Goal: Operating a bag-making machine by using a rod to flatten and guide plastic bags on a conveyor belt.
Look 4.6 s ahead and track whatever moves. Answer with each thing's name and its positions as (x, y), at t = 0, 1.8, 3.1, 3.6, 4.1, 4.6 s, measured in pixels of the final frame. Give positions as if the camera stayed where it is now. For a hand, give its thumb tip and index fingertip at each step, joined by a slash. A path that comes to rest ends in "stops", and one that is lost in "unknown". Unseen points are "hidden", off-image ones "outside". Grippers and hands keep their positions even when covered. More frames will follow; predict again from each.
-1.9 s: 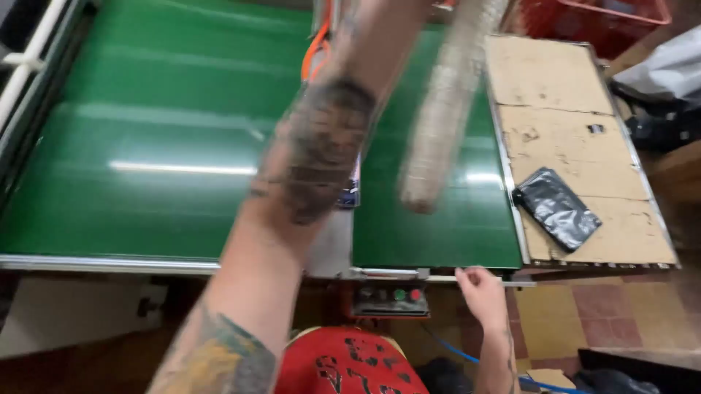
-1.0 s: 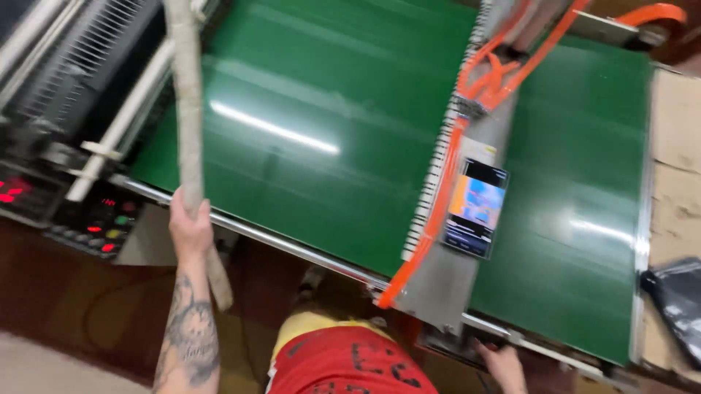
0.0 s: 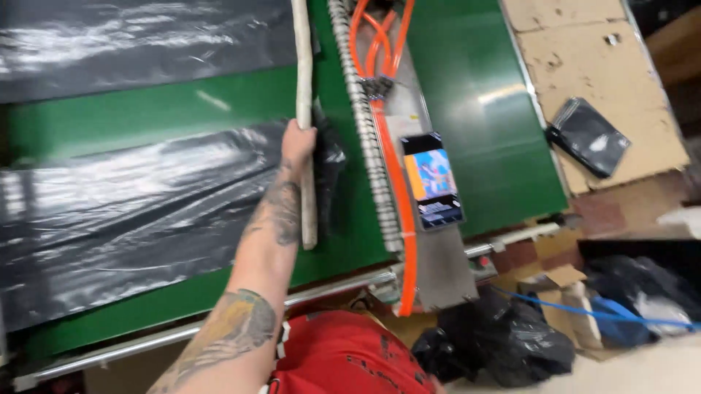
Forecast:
long white wrapped rod: (305, 109) hidden (171, 253) (60, 194) (301, 131) (154, 263)
right hand: (416, 377)/(420, 369) (463, 287)/(452, 295) (464, 293)/(462, 311) (464, 290)/(452, 303) (456, 288)/(443, 300) (461, 297)/(454, 314)

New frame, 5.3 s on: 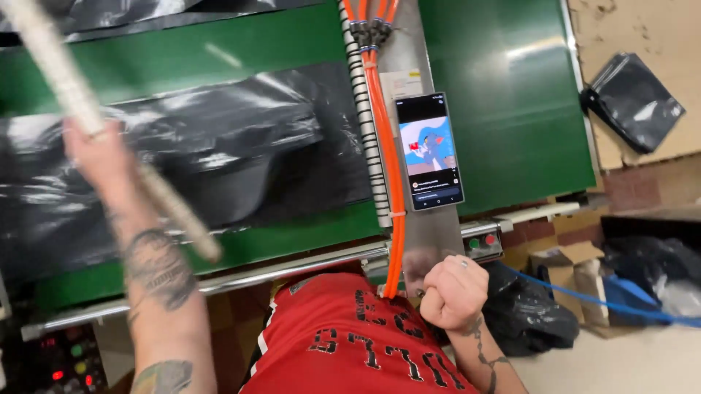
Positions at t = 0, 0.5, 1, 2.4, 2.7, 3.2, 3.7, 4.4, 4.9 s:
long white wrapped rod: (83, 112) (292, 80) (126, 223) (196, 129) (103, 233) (22, 136) (292, 77) (86, 262) (74, 130)
left hand: (118, 125)/(102, 123) (299, 86)/(299, 70) (180, 259)/(139, 256) (212, 159)/(188, 140) (161, 270)/(119, 267) (59, 155)/(35, 149) (291, 81)/(293, 82) (133, 276)/(96, 281) (102, 135)/(87, 133)
right hand: (447, 278)/(433, 292) (432, 273)/(415, 281) (440, 287)/(433, 306) (435, 286)/(421, 299) (439, 284)/(433, 304) (439, 288)/(427, 305) (445, 290)/(433, 302) (465, 267)/(496, 229) (460, 268)/(499, 232)

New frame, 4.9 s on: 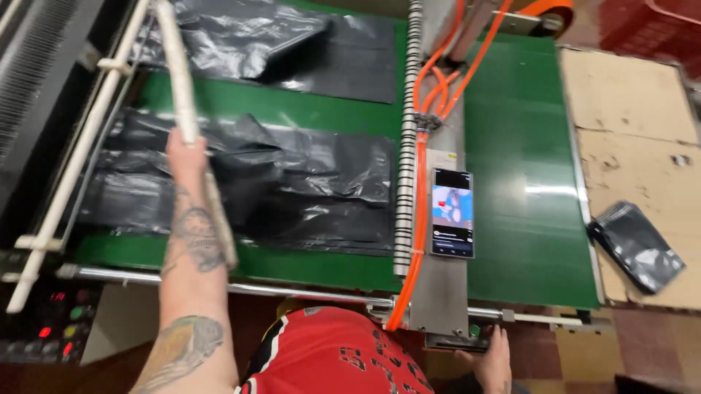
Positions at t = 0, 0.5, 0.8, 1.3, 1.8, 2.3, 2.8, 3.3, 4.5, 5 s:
long white wrapped rod: (188, 129) (338, 153) (226, 192) (107, 200) (284, 135) (298, 163) (141, 201) (175, 119) (161, 197) (233, 104)
left hand: (204, 139)/(194, 134) (339, 157)/(339, 150) (230, 229)/(213, 208) (143, 226)/(106, 223) (291, 147)/(283, 141) (302, 175)/(300, 166) (169, 240)/(140, 228) (192, 140)/(170, 125) (192, 235)/(157, 226) (246, 120)/(233, 113)

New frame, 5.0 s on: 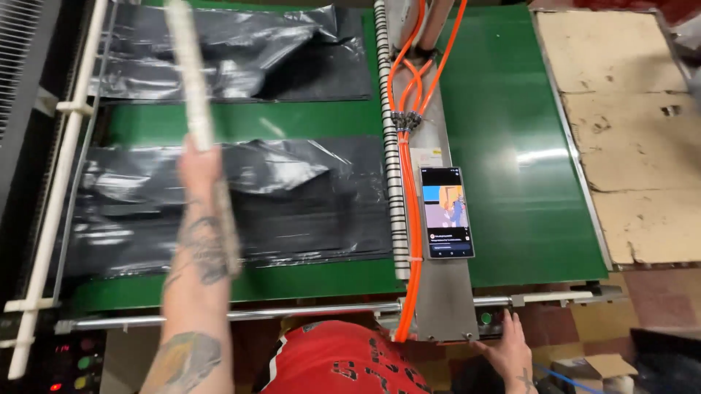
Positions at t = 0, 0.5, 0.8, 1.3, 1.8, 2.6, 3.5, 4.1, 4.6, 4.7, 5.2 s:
long white wrapped rod: (202, 134) (336, 153) (249, 200) (227, 223) (186, 200) (164, 200) (138, 235) (147, 209) (129, 168) (141, 153) (356, 144)
left hand: (218, 148)/(203, 143) (337, 159)/(338, 152) (261, 222)/(252, 206) (247, 251)/(236, 238) (200, 222)/(189, 209) (180, 220)/(170, 207) (125, 200)/(113, 199) (137, 157)/(125, 168) (138, 163)/(122, 167) (155, 155)/(140, 152) (356, 145)/(360, 136)
right hand: (471, 343)/(508, 311) (473, 343)/(507, 312) (478, 340)/(508, 312) (464, 323)/(472, 327) (452, 322)/(456, 332) (461, 335)/(459, 329) (474, 339)/(492, 315) (480, 349)/(488, 317) (472, 347)/(498, 315) (471, 348)/(501, 315) outside/(427, 392)

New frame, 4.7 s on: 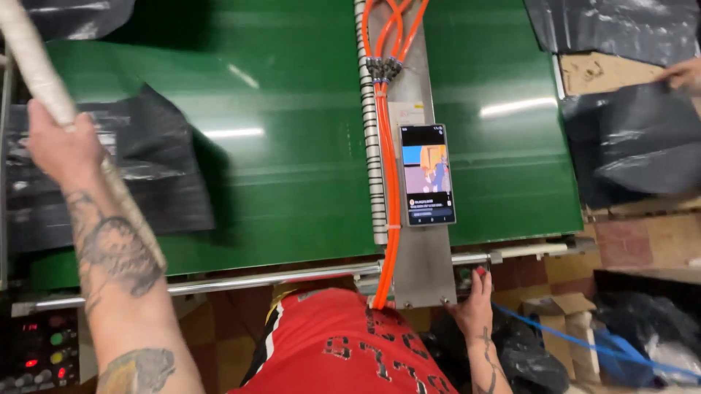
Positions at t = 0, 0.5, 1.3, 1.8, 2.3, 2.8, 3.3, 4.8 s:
long white wrapped rod: (64, 112) (326, 94) (186, 190) (126, 196) (57, 108) (301, 97) (114, 188) (233, 119)
left hand: (82, 113)/(61, 111) (325, 95)/(329, 85) (200, 237)/(173, 218) (167, 237)/(128, 230) (87, 127)/(63, 114) (301, 99)/(305, 95) (148, 229)/(114, 213) (236, 127)/(238, 134)
right hand: (443, 300)/(473, 269) (376, 349)/(402, 339) (487, 250)/(490, 220) (445, 243)/(454, 174) (392, 263)/(391, 263) (385, 265)/(384, 263) (372, 271)/(377, 277) (352, 282)/(368, 289)

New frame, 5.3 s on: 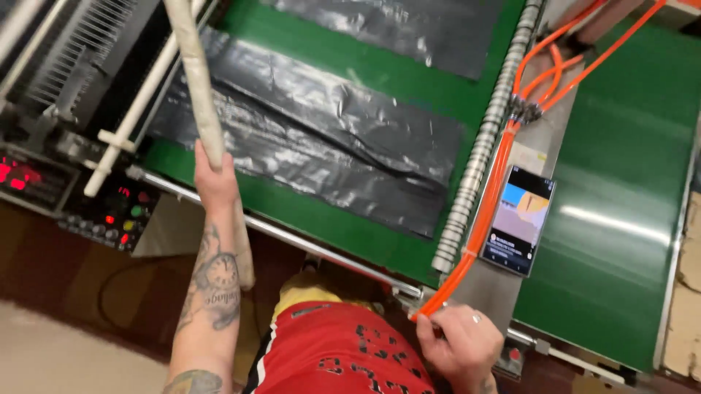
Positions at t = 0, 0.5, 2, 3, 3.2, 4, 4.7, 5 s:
long white wrapped rod: (209, 131) (365, 80) (250, 65) (189, 109) (170, 95) (427, 131) (192, 120) (170, 199)
left hand: (226, 155)/(197, 141) (353, 84)/(365, 88) (257, 77)/(252, 66) (204, 157)/(180, 139) (191, 145)/(162, 126) (423, 138)/(419, 115) (201, 159)/(187, 135) (166, 159)/(170, 133)
right hand: (421, 316)/(432, 325) (425, 295)/(431, 311) (309, 226)/(320, 207) (336, 237)/(341, 234) (332, 232)/(340, 226) (338, 256)/(333, 253) (305, 208)/(309, 180) (448, 219)/(499, 184)

